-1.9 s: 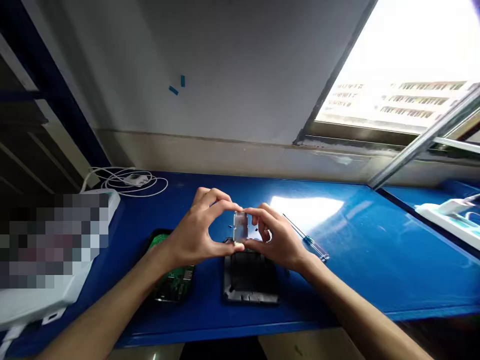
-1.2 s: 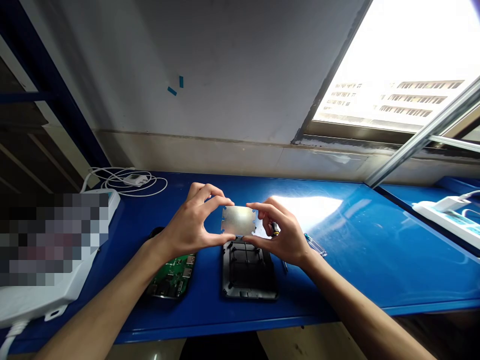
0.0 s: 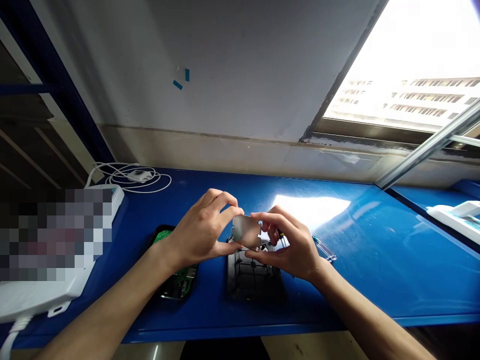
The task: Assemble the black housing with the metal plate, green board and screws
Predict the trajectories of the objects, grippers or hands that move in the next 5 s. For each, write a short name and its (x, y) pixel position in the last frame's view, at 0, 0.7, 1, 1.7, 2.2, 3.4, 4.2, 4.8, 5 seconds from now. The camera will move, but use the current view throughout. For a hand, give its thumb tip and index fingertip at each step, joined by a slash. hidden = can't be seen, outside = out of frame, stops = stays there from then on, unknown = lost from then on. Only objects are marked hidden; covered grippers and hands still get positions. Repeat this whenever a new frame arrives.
silver metal plate: (246, 231) (243, 234) (248, 236) (250, 238) (248, 227) (248, 226) (254, 256) (254, 262) (254, 263)
left hand: (240, 237)/(242, 216) (252, 242)/(246, 219) (249, 250)/(252, 221) (252, 256)/(254, 221) (245, 243)/(248, 213) (240, 237)/(241, 215) (248, 266)/(249, 245) (248, 274)/(248, 253) (249, 275)/(249, 254)
right hand: (247, 250)/(251, 218) (244, 256)/(247, 218) (239, 255)/(242, 224) (241, 252)/(245, 220) (249, 240)/(251, 213) (255, 245)/(254, 213) (262, 205)/(256, 204) (259, 207)/(255, 207) (258, 208)/(254, 208)

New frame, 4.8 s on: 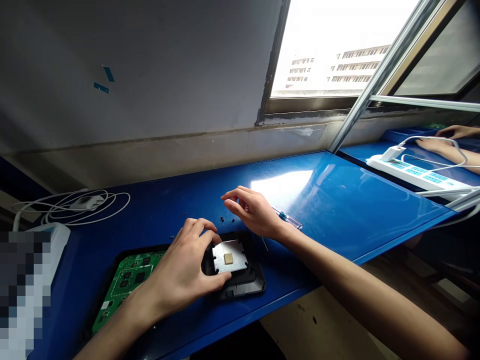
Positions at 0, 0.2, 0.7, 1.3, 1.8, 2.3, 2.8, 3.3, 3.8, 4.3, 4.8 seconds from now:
black and yellow screwdriver: (264, 242) (264, 242) (264, 242) (264, 242) (264, 242) (250, 213) (249, 188) (245, 190) (246, 196) (243, 198) (240, 198)
small black screw: (233, 220) (233, 220) (233, 220) (233, 220) (233, 220) (233, 220) (233, 220) (234, 222) (241, 232) (238, 238) (235, 241)
left hand: (225, 270)/(222, 250) (226, 271)/(224, 250) (227, 271)/(228, 249) (229, 271)/(232, 246) (230, 272)/(230, 246) (228, 272)/(224, 252) (231, 270)/(228, 249) (233, 275)/(238, 251) (225, 268)/(227, 257) stops
right hand: (223, 201)/(222, 202) (223, 202)/(222, 203) (222, 205)/(221, 204) (222, 205)/(220, 205) (244, 183)/(246, 183) (237, 203)/(243, 196) (252, 173)/(257, 160) (250, 174)/(258, 162) (250, 174)/(254, 166) (246, 176)/(249, 169) (242, 177)/(245, 173)

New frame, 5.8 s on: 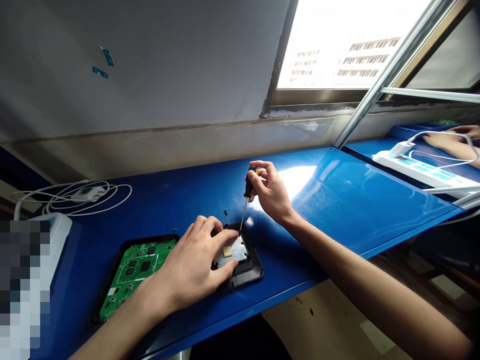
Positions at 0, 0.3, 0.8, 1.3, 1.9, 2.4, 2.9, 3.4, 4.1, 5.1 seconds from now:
right hand: (247, 170)/(250, 166) (247, 170)/(250, 166) (253, 166)/(256, 161) (254, 171)/(258, 162) (255, 172)/(260, 162) (256, 173)/(262, 162) (252, 180)/(257, 162) (253, 188)/(248, 162) (251, 195)/(253, 169) (257, 184)/(239, 162)

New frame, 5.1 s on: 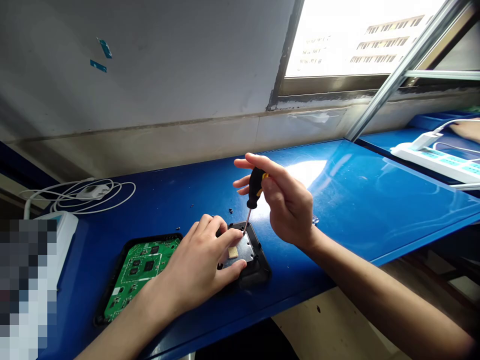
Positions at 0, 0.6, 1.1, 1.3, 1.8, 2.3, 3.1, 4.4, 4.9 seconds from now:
black and yellow screwdriver: (253, 196) (253, 198) (259, 203) (253, 199) (249, 198) (251, 197) (249, 199) (255, 184) (264, 182)
small black screw: (244, 233) (244, 233) (245, 233) (245, 233) (245, 232) (245, 232) (245, 233) (236, 227) (236, 227)
small black screw: (231, 211) (231, 211) (231, 211) (231, 211) (231, 211) (231, 211) (231, 211) (230, 216) (239, 221)
left hand: (240, 259)/(243, 241) (239, 258)/(242, 240) (240, 259)/(243, 241) (240, 260)/(242, 242) (239, 258)/(243, 239) (239, 259)/(243, 239) (239, 259)/(242, 239) (239, 259)/(239, 241) (234, 254)/(234, 236)
right hand: (264, 182)/(244, 158) (241, 206)/(243, 171) (239, 208)/(241, 185) (262, 187)/(240, 167) (249, 195)/(239, 164) (243, 198)/(242, 164) (251, 190)/(235, 170) (261, 175)/(264, 151) (273, 163)/(273, 142)

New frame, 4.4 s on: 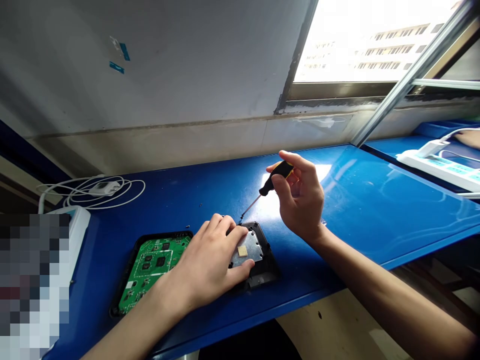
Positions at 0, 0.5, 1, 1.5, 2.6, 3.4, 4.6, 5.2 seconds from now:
silver metal plate: (246, 248) (241, 245) (239, 242) (240, 243) (241, 242) (238, 242) (241, 241) (241, 238)
black plastic housing: (252, 256) (246, 252) stops
black and yellow screwdriver: (268, 186) (278, 184) (276, 188) (273, 191) (272, 193) (271, 196) stops
small black screw: (241, 216) (251, 221) (254, 227) (251, 235) (245, 238) (257, 243) stops
left hand: (249, 259)/(248, 241) (243, 253)/(243, 236) (241, 250)/(243, 232) (243, 247)/(246, 236) (241, 240)/(243, 241) (230, 226)/(237, 221) (236, 238)/(245, 242) (240, 247)/(255, 248)
right hand: (274, 177)/(279, 154) (287, 166)/(288, 146) (284, 168)/(282, 149) (279, 172)/(278, 154) (282, 173)/(281, 155) (276, 174)/(272, 161) (271, 177)/(267, 164) (271, 176)/(267, 164)

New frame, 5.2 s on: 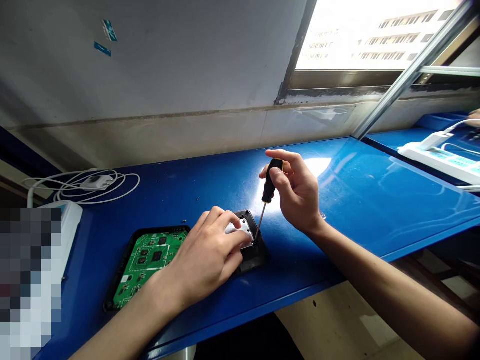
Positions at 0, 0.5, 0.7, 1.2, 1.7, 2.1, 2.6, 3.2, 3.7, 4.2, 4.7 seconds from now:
small black screw: (255, 240) (254, 238) (253, 239) (254, 239) (258, 238) (257, 238) (256, 238) (258, 239) (258, 239) (261, 240) (265, 238)
right hand: (271, 168)/(266, 155) (269, 168)/(267, 154) (268, 170)/(266, 155) (268, 169)/(265, 155) (272, 169)/(269, 155) (272, 169)/(270, 156) (271, 169)/(270, 157) (274, 169)/(272, 157) (274, 170)/(273, 157) (276, 179)/(276, 158) (281, 190)/(273, 158)

